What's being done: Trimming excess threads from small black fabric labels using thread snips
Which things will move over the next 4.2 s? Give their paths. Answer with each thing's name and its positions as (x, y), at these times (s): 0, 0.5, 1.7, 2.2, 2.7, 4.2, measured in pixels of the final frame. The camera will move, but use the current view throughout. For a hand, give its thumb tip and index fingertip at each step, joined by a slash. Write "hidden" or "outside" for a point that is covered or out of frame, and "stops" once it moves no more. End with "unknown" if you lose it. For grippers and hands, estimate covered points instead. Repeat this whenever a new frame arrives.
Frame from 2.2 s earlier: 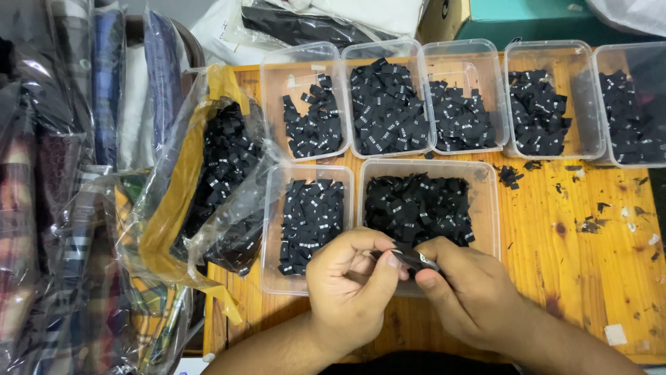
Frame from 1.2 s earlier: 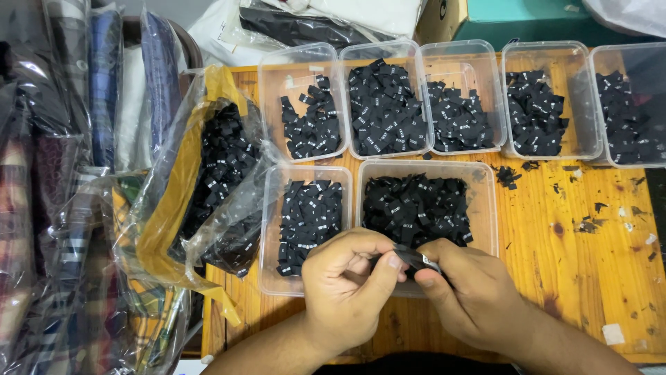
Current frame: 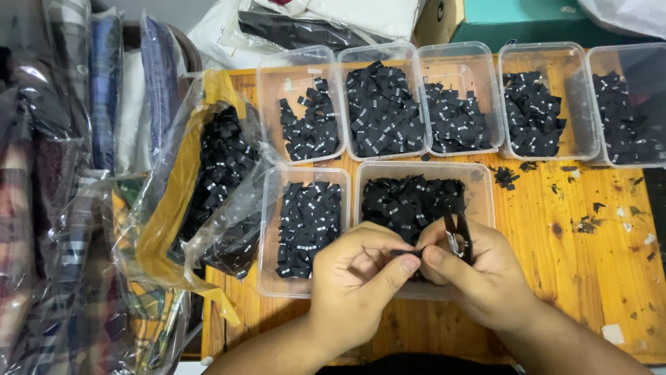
black metal thread snips: (459, 240) (468, 237) (430, 250) (419, 264) (419, 263) (624, 190)
small black fabric label: (407, 252) (410, 252) (400, 249) (391, 258) (392, 259) hidden
left hand: (413, 260)/(409, 251) (408, 258)/(405, 247) (399, 252)/(399, 255) (392, 258)/(392, 260) (394, 258)/(394, 261) (430, 254)/(424, 224)
right hand: (429, 252)/(426, 258) (442, 251)/(433, 232) (440, 261)/(435, 272) (420, 278)/(416, 273) (422, 277)/(417, 275) (583, 181)/(583, 177)

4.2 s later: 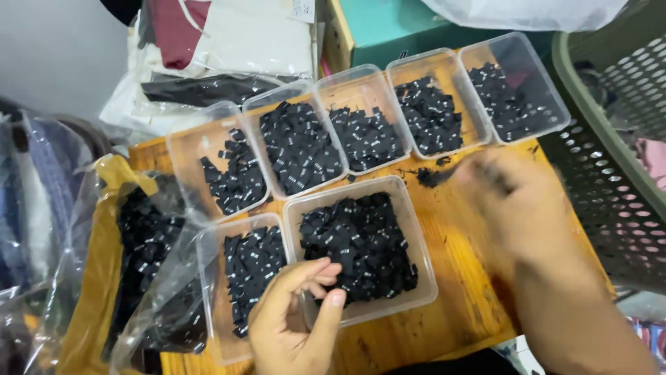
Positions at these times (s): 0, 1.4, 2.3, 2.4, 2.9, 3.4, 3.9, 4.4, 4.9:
black metal thread snips: (493, 177) (384, 252) (379, 236) (375, 242) (367, 268) (376, 257) (375, 263) (363, 258) (349, 277)
small black fabric label: hidden hidden (338, 260) (332, 266) (322, 275) (309, 281) (315, 276) (305, 281) (305, 283)
left hand: (338, 287)/(326, 261) (302, 277)/(319, 260) (327, 285)/(318, 269) (326, 283)/(313, 273) (322, 285)/(298, 271) (303, 285)/(277, 275) (310, 291)/(307, 281) (310, 288)/(302, 279) (302, 289)/(302, 284)
right hand: (462, 177)/(462, 174) (388, 254)/(363, 240) (351, 254)/(330, 258) (348, 261)/(324, 259) (340, 280)/(314, 260) (343, 276)/(332, 270) (338, 281)/(338, 281) (370, 268)/(355, 252) (357, 290)/(353, 288)

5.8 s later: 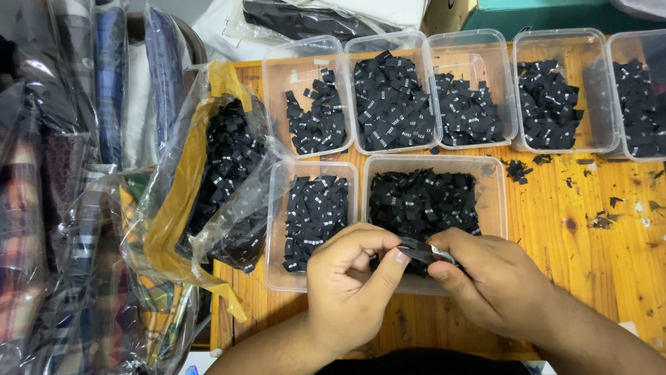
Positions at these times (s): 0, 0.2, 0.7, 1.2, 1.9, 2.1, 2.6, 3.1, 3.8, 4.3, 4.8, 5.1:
black metal thread snips: (432, 254) (432, 254) (433, 253) (440, 249) (443, 246) (436, 251) (435, 251) (434, 251) (434, 251) (460, 240) (444, 210) (425, 174)
small black fabric label: (404, 247) (404, 247) (405, 246) (410, 246) (409, 243) (406, 245) (406, 246) (407, 244) (406, 245) (417, 240) (406, 220) hidden
left hand: (402, 249)/(401, 248) (402, 249)/(401, 251) (402, 248)/(401, 248) (405, 249)/(408, 250) (405, 246)/(410, 245) (404, 246)/(406, 247) (403, 247)/(406, 248) (405, 247)/(409, 247) (403, 248)/(405, 248) (406, 244)/(413, 239) (395, 240)/(393, 208) (345, 222)/(350, 190)
right hand: (435, 271)/(428, 261) (437, 271)/(427, 261) (436, 270)/(429, 259) (446, 263)/(438, 257) (448, 260)/(437, 254) (439, 266)/(428, 253) (437, 268)/(432, 256) (440, 265)/(434, 257) (440, 266)/(436, 256) (449, 259)/(439, 246) (422, 225)/(414, 218) (397, 192)/(402, 198)

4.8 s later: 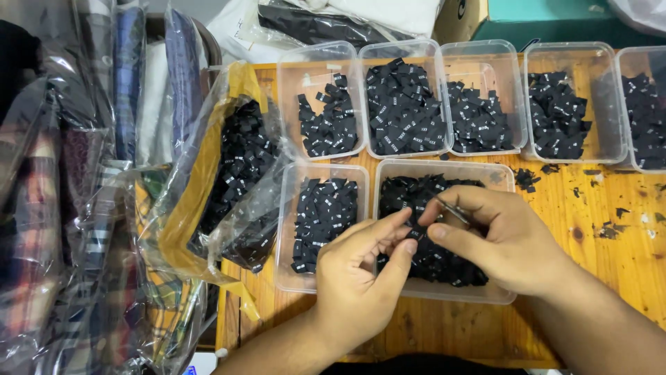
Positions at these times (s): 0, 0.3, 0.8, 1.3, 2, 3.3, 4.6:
black metal thread snips: (457, 215) (439, 179) (370, 112) (468, 155) (408, 197) (431, 236) (420, 242)
left hand: (410, 242)/(409, 211) (363, 223)/(369, 192) (282, 244)/(275, 218) (343, 216)/(341, 213) (338, 225)/(332, 224) (397, 230)/(398, 223) (396, 236)/(396, 236)
right hand: (435, 228)/(426, 221) (411, 195)/(415, 202) (361, 123)/(357, 126) (452, 164)/(441, 168) (411, 205)/(408, 185) (435, 248)/(417, 237) (425, 257)/(423, 255)

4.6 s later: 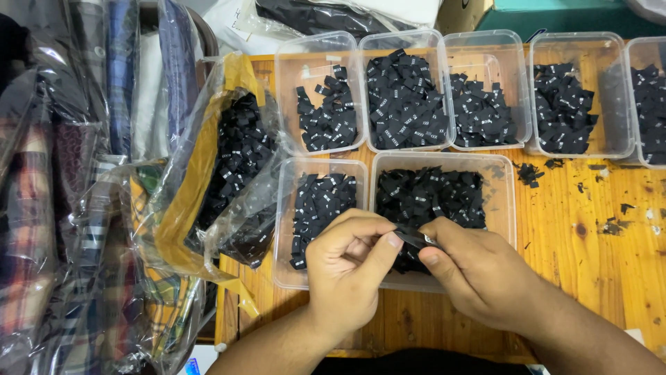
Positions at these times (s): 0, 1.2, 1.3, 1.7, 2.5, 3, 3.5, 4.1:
black metal thread snips: (420, 240) (420, 241) (420, 241) (420, 240) (463, 223) (479, 228) (469, 245) (475, 233)
small black fabric label: (400, 231) (397, 232) (397, 232) (397, 232) (410, 238) (427, 225) (420, 245) (425, 246)
left hand: (396, 234)/(397, 234) (394, 235)/(396, 236) (394, 235)/(396, 236) (394, 235)/(396, 236) (395, 240)/(410, 232) (397, 260)/(421, 213) (424, 260)/(426, 223) (414, 247)/(420, 241)
right hand: (426, 255)/(424, 253) (424, 259)/(420, 252) (424, 259)/(418, 252) (424, 257)/(420, 252) (455, 234)/(437, 236) (440, 245)/(441, 243) (441, 258)/(454, 268) (446, 250)/(436, 239)

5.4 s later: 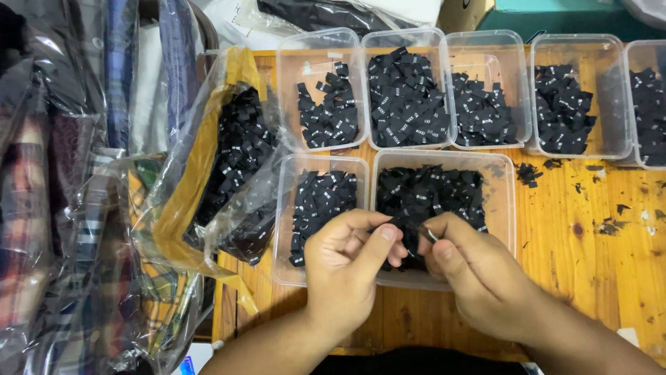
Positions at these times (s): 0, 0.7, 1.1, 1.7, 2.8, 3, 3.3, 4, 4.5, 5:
black metal thread snips: (430, 235) (415, 245) (415, 244) (415, 244) (416, 247) stops
small black fabric label: (396, 222) (397, 232) (397, 233) (397, 234) (399, 237) stops
left hand: (391, 229)/(391, 224) (391, 238)/(390, 233) (393, 240)/(391, 237) (392, 241)/(390, 235) (394, 243)/(394, 240) (394, 242)/(393, 242) (396, 245)/(399, 243) (399, 247)/(400, 256) stops
right hand: (440, 246)/(422, 255) (423, 260)/(411, 260) (423, 260)/(411, 257) (423, 263)/(414, 257) (424, 265)/(412, 257) (422, 264)/(412, 257) (428, 262)/(414, 264) (436, 255)/(427, 287) (434, 255)/(424, 287) (435, 253)/(422, 284)

